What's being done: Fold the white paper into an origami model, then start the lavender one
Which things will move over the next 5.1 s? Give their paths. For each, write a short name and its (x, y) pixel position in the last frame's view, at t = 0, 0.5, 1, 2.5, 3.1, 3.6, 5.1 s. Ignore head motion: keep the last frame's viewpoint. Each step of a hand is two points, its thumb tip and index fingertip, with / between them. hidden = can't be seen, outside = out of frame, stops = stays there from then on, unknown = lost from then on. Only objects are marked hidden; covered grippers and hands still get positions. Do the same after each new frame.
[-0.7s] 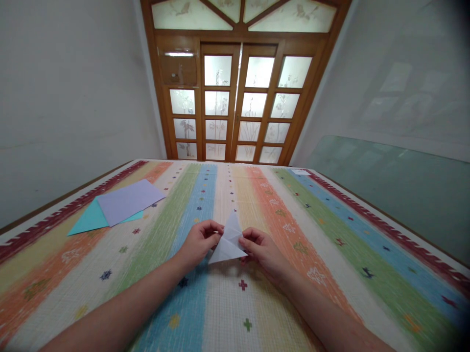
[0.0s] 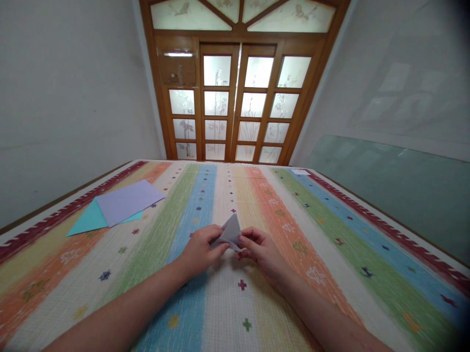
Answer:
white folded origami paper: (231, 233) (233, 236) (235, 241) (235, 240) (228, 243) (231, 244) (237, 256)
left hand: (229, 245)/(232, 244) (226, 243)/(235, 240) (224, 243)/(231, 238) (232, 262)/(238, 237) (228, 242)/(233, 244) (230, 238)/(234, 241) (231, 247)/(232, 230)
right hand: (240, 238)/(240, 238) (242, 237)/(232, 222) (248, 256)/(234, 221) (241, 249)/(232, 230) (233, 255)/(235, 228) (236, 244)/(236, 226) (235, 250)/(235, 223)

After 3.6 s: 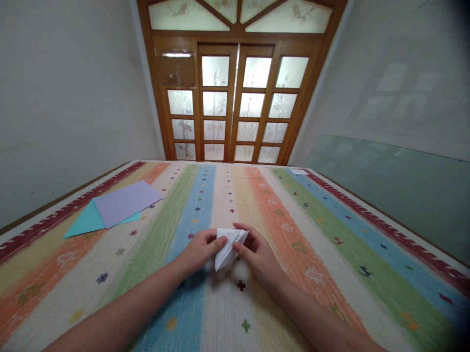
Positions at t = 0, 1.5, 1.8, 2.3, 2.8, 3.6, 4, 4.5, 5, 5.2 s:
white folded origami paper: (229, 244) (236, 257) (242, 264) (243, 265) (243, 265) (234, 255) (232, 256) (232, 254) (244, 243) (240, 244)
left hand: (228, 238)/(233, 241) (229, 248)/(231, 230) (236, 252)/(236, 237) (234, 247)/(237, 243) (234, 248)/(234, 247) (228, 239)/(225, 242) (226, 237)/(224, 242) (225, 236)/(227, 239) (229, 262)/(220, 255) (238, 258)/(235, 245)
right hand: (234, 244)/(234, 227) (233, 251)/(234, 223) (231, 252)/(230, 235) (234, 250)/(233, 242) (231, 252)/(236, 249) (230, 255)/(231, 238) (230, 247)/(231, 238) (233, 248)/(231, 232) (243, 235)/(248, 235) (242, 239)/(244, 236)

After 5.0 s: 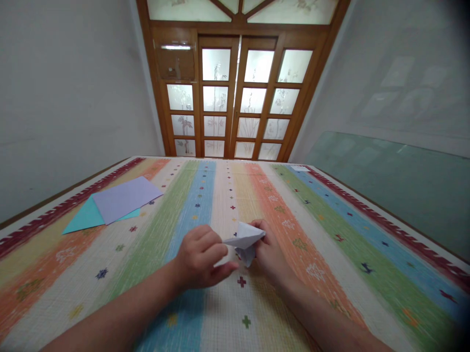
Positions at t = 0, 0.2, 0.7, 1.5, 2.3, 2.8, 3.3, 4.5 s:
white folded origami paper: (245, 240) (242, 240) (240, 237) (236, 232) (238, 240) (236, 240) (237, 241) (215, 234)
left hand: (231, 258)/(221, 252) (239, 254)/(236, 241) (230, 243)/(239, 223) (229, 242)/(234, 217) (228, 240)/(236, 236) (226, 242)/(237, 228) (221, 238)/(236, 224) (215, 227)/(222, 222)
right hand: (245, 232)/(250, 232) (244, 235)/(245, 233) (237, 236)/(245, 233) (236, 244)/(242, 222) (242, 235)/(236, 234) (238, 247)/(230, 225) (241, 242)/(241, 217) (227, 256)/(220, 232)

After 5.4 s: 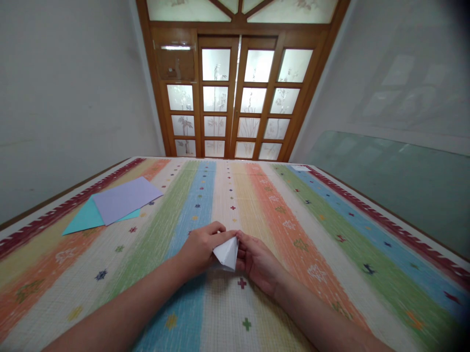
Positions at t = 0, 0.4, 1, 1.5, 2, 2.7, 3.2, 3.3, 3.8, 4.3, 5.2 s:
white folded origami paper: (228, 252) (230, 256) (234, 246) (230, 242) (228, 263) (223, 258) (220, 248) (224, 241) (227, 234) (229, 230) (231, 239)
left hand: (228, 247)/(240, 235) (224, 246)/(236, 229) (229, 236)/(233, 230) (224, 230)/(229, 221) (230, 238)/(220, 251) (224, 230)/(220, 246) (221, 226)/(223, 234) (220, 225)/(222, 227) (220, 226)/(220, 221) (222, 231)/(224, 222) (222, 232)/(227, 228)
right hand: (238, 232)/(229, 238) (232, 239)/(229, 241) (240, 231)/(239, 224) (239, 233)/(233, 221) (231, 243)/(227, 244) (235, 241)/(226, 237) (230, 250)/(225, 241) (233, 245)/(228, 235) (236, 243)/(234, 225) (239, 238)/(236, 222) (242, 232)/(236, 229)

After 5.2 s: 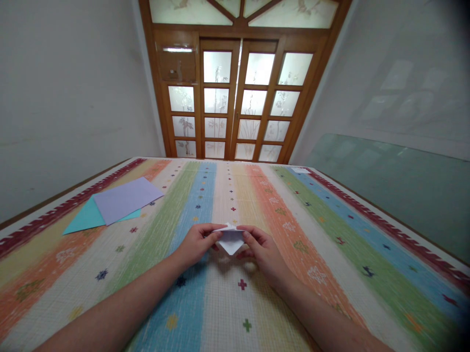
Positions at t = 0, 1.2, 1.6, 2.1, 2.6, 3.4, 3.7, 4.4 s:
white folded origami paper: (231, 240) (230, 235) (227, 237) (222, 247) (232, 254) (235, 258) (234, 253) (234, 258)
left hand: (223, 233)/(228, 229) (221, 235)/(226, 220) (220, 231)/(220, 228) (218, 233)/(224, 232) (222, 244)/(225, 244) (228, 260)/(232, 260) (229, 266)/(230, 263) (225, 248)/(225, 250)
right hand: (243, 233)/(237, 230) (240, 240)/(233, 236) (234, 250)/(228, 237) (232, 260)/(221, 254) (249, 260)/(235, 250) (242, 268)/(238, 269) (242, 263)/(238, 267) (241, 247)/(239, 253)

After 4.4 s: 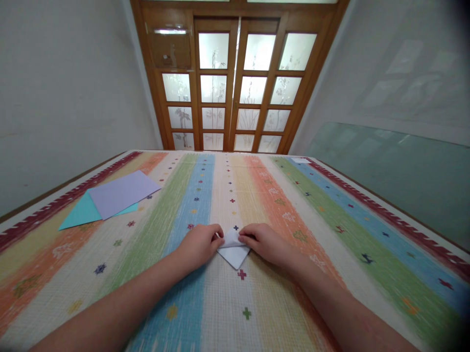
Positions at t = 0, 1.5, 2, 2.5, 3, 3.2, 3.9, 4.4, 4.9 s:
left hand: (224, 240)/(224, 241) (224, 239)/(219, 245) (224, 240)/(218, 245) (224, 240)/(217, 245) (225, 242)/(226, 237) (228, 242)/(234, 240) (233, 257)/(233, 256) (217, 252)/(216, 262) (210, 255)/(214, 261)
right hand: (240, 238)/(239, 245) (245, 240)/(248, 246) (237, 239)/(247, 246) (234, 239)/(245, 244) (242, 241)/(235, 237) stops

